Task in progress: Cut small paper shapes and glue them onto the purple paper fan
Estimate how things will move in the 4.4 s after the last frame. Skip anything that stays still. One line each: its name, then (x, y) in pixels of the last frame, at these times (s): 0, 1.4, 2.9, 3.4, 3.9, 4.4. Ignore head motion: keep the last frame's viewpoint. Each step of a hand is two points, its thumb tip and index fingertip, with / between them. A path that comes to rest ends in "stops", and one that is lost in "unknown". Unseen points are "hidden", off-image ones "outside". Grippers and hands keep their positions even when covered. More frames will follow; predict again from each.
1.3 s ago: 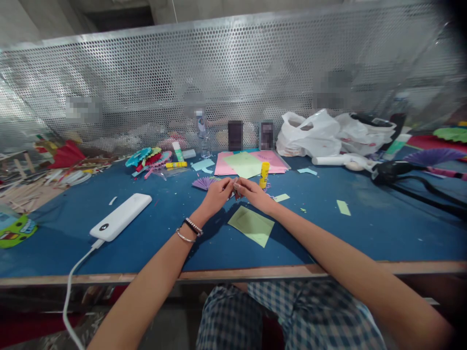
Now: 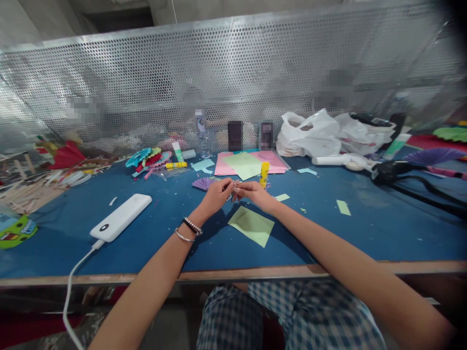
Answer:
left hand: (238, 182)/(234, 194) (235, 182)/(239, 184) (240, 187)/(244, 180) (240, 185)/(241, 181) (240, 183)/(241, 185) (233, 178)/(233, 182)
right hand: (235, 190)/(235, 199) (238, 184)/(237, 182) (240, 181)/(241, 180) (242, 176)/(237, 182) (242, 176)/(236, 181) (243, 182)/(237, 178)

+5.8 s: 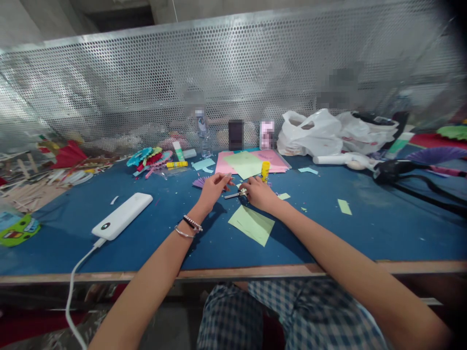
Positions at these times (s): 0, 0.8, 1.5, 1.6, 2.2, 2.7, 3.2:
small scissors with pale handles: (238, 194) (238, 195) (236, 193) (235, 189) (234, 183) (233, 183) (231, 197)
tiny paper piece: (231, 177) (225, 175) (222, 173) (221, 173) (220, 172) stops
left hand: (231, 175)/(231, 182) (225, 173)/(227, 173) (221, 171)/(224, 172) (220, 171)/(224, 172) (216, 169)/(220, 169) stops
right hand: (250, 193)/(241, 189) (250, 194)/(241, 190) (248, 192)/(240, 189) (247, 192)/(241, 188) (240, 191)/(238, 186) (238, 193)/(235, 186) (245, 198)/(230, 192)

